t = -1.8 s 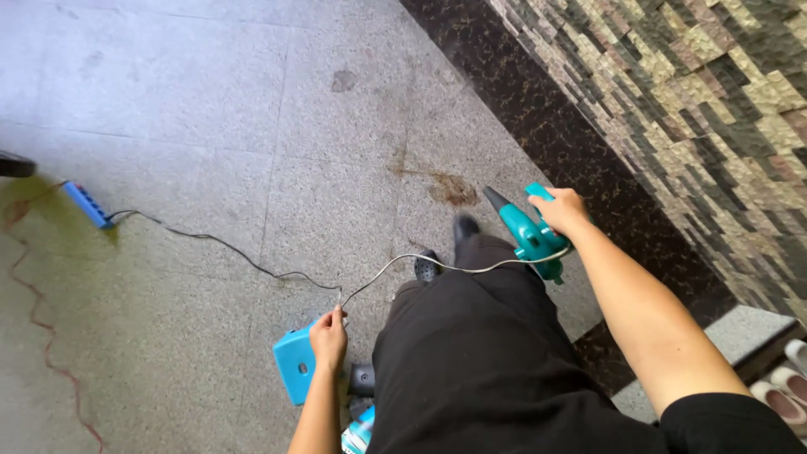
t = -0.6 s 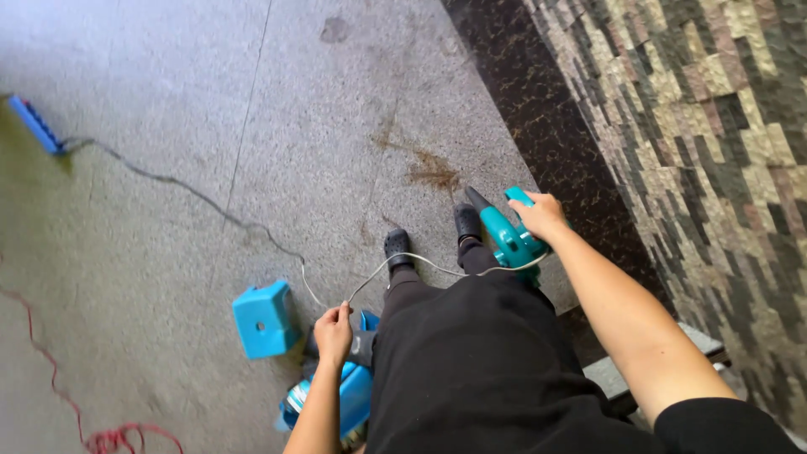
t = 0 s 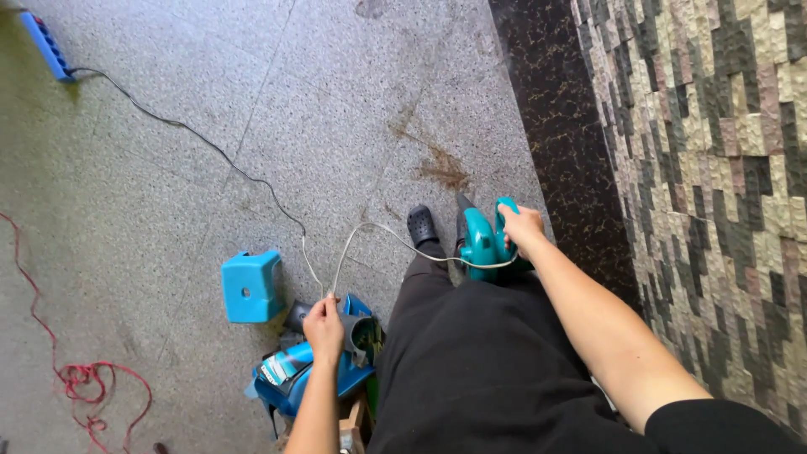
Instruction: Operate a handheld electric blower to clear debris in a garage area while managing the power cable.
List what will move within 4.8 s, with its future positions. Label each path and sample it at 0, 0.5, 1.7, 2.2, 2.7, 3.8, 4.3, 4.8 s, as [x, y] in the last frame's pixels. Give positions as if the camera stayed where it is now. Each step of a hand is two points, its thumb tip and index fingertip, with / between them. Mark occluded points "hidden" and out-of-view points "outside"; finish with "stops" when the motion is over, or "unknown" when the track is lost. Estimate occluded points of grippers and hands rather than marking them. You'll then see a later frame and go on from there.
teal electric blower: [483, 240] [464, 251] [453, 222] [430, 214] [419, 201] [387, 179] [356, 155] [346, 158]
white and black power cable: [329, 295] [324, 307] [310, 298] [313, 322] [303, 325] [254, 260] [243, 246] [243, 239]
left hand: [330, 296]/[336, 300] [324, 307]/[331, 311] [311, 294]/[317, 298] [313, 323]/[318, 325] [302, 323]/[308, 328] [255, 257]/[261, 262] [242, 244]/[250, 249] [243, 240]/[252, 247]
right hand: [500, 206]/[501, 218] [480, 214]/[482, 223] [464, 190]/[467, 183] [439, 181]/[442, 174] [428, 164]/[432, 155] [399, 143]/[410, 134] [362, 118]/[368, 112] [353, 124]/[359, 124]

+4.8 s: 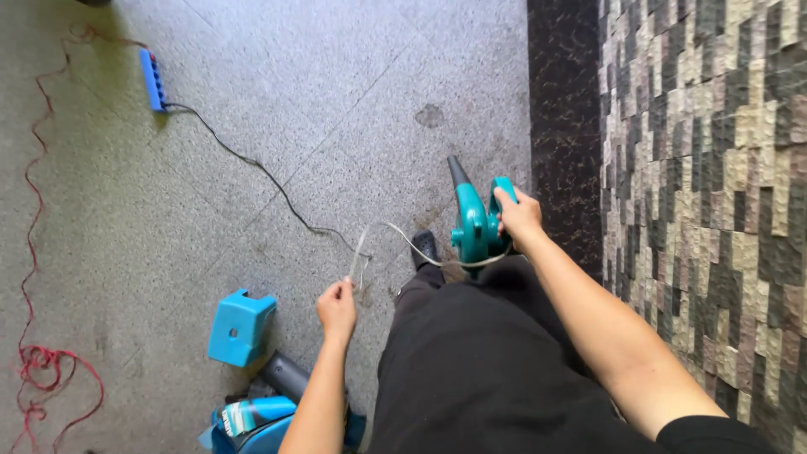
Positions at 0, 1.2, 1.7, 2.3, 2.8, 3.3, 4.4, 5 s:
teal electric blower: [477, 223] [494, 218] [509, 223] [577, 203] [629, 147] [660, 51] outside outside
white and black power cable: [348, 279] [341, 241] [362, 235] [410, 227] [454, 204] [457, 156] outside outside
left hand: [350, 281]/[353, 288] [338, 239]/[342, 244] [358, 233]/[360, 241] [411, 225]/[411, 232] [455, 203]/[458, 213] [458, 155]/[458, 163] outside outside
right hand: [496, 193]/[496, 192] [515, 182]/[513, 194] [533, 188]/[528, 194] [603, 173]/[603, 168] [663, 111]/[662, 106] outside/[704, 1] outside unknown

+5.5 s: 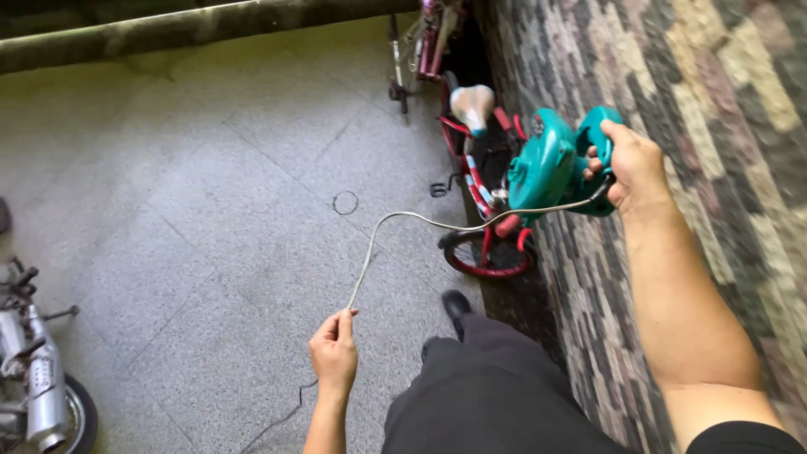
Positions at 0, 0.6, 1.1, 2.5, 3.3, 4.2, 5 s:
teal electric blower: [554, 164] [538, 79] [483, 54] [319, 44] [183, 40] [79, 5] [179, 32]
white and black power cable: [348, 309] [360, 223] [322, 183] [242, 122] [143, 156] [106, 128] [118, 148]
left hand: [344, 312]/[352, 309] [359, 226]/[364, 227] [320, 184]/[327, 185] [242, 121]/[248, 126] [140, 155]/[150, 159] [103, 127]/[113, 131] [110, 148]/[120, 151]
right hand: [606, 121]/[597, 133] [578, 40]/[573, 54] [512, 14]/[509, 26] [319, 15]/[323, 23] [177, 7]/[181, 12] outside [173, 1]/[179, 6]

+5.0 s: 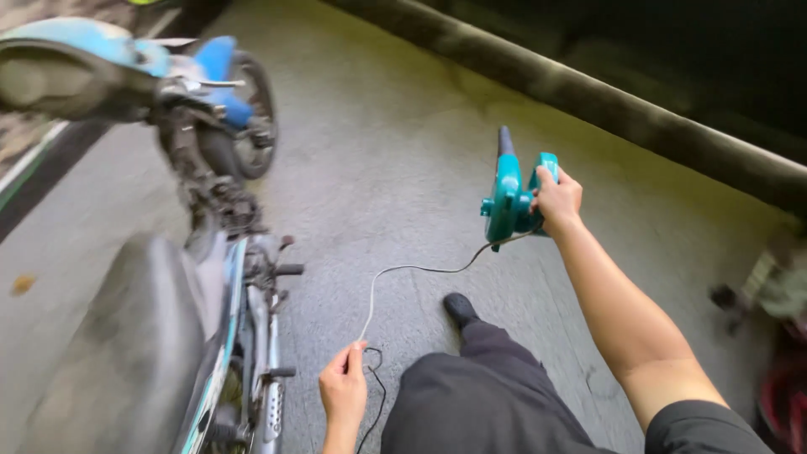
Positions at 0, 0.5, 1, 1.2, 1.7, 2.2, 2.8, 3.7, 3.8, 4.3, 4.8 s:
teal electric blower: [512, 199] [598, 278] [566, 391] [525, 426] outside outside outside outside outside outside outside
white and black power cable: [361, 340] [374, 354] outside outside outside outside outside outside outside outside outside
left hand: [354, 343]/[359, 339] [370, 360]/[375, 357] outside outside outside outside outside outside outside outside outside
right hand: [539, 167]/[536, 167] [648, 261]/[639, 261] [604, 362]/[595, 366] [546, 391]/[542, 394] outside outside outside outside outside outside outside

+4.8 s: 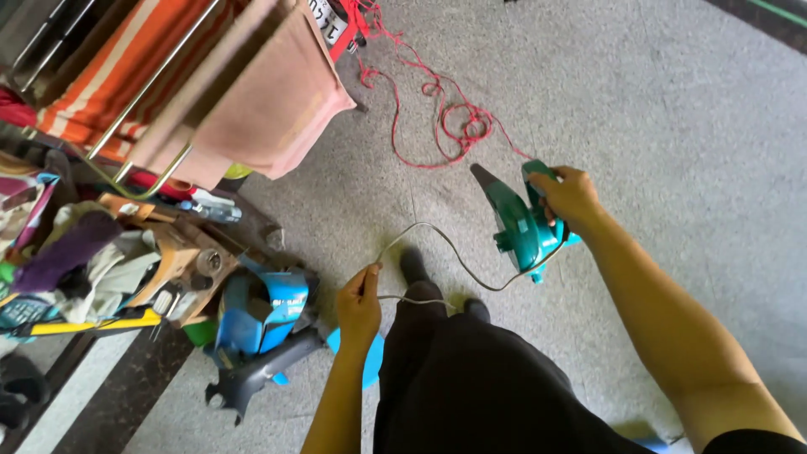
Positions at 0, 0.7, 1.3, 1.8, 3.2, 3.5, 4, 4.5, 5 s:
teal electric blower: [523, 221] [541, 123] outside outside [256, 13] [220, 37] [228, 42] [219, 58] [227, 67]
white and black power cable: [377, 262] [368, 198] [434, 121] [471, 70] [366, 120] [381, 135] [364, 142] [349, 149] [339, 129]
left hand: [375, 270]/[376, 266] [364, 204]/[371, 205] [434, 127]/[435, 126] [474, 72]/[474, 79] [369, 119]/[372, 123] [377, 137]/[384, 138] [362, 142]/[368, 143] [347, 147]/[353, 155] [336, 127]/[343, 133]
right hand: [533, 177]/[537, 178] [549, 51]/[554, 65] outside outside [210, 16]/[217, 14] [174, 44]/[183, 40] [185, 47]/[192, 44] [173, 66]/[179, 65] [192, 79]/[191, 80]

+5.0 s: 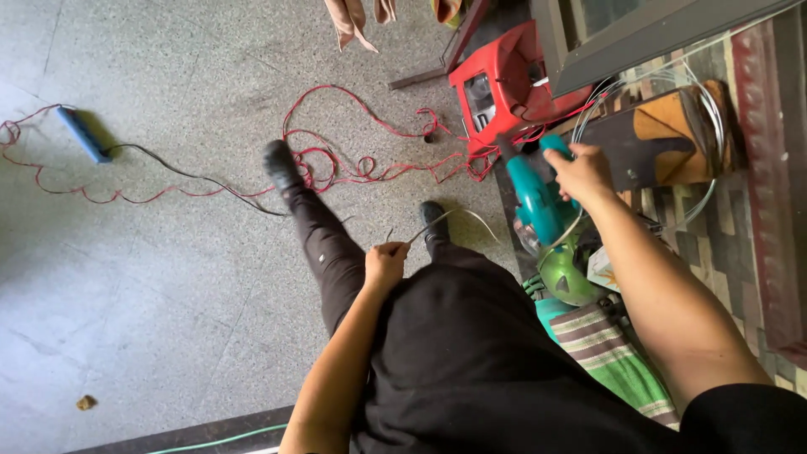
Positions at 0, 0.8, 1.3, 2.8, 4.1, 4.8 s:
teal electric blower: [537, 195] [521, 189] [490, 192] [551, 264] [447, 233] [392, 235]
white and black power cable: [407, 245] [370, 250] [345, 258] [376, 358] [331, 346] [309, 389]
left hand: [408, 244]/[404, 244] [367, 254]/[368, 253] [342, 263]/[343, 264] [379, 362]/[377, 363] [329, 347]/[329, 348] [307, 391]/[308, 392]
right hand: [547, 153]/[558, 151] [542, 151]/[544, 161] [507, 155]/[512, 161] [563, 223]/[564, 231] [447, 196]/[453, 202] [383, 204]/[392, 200]

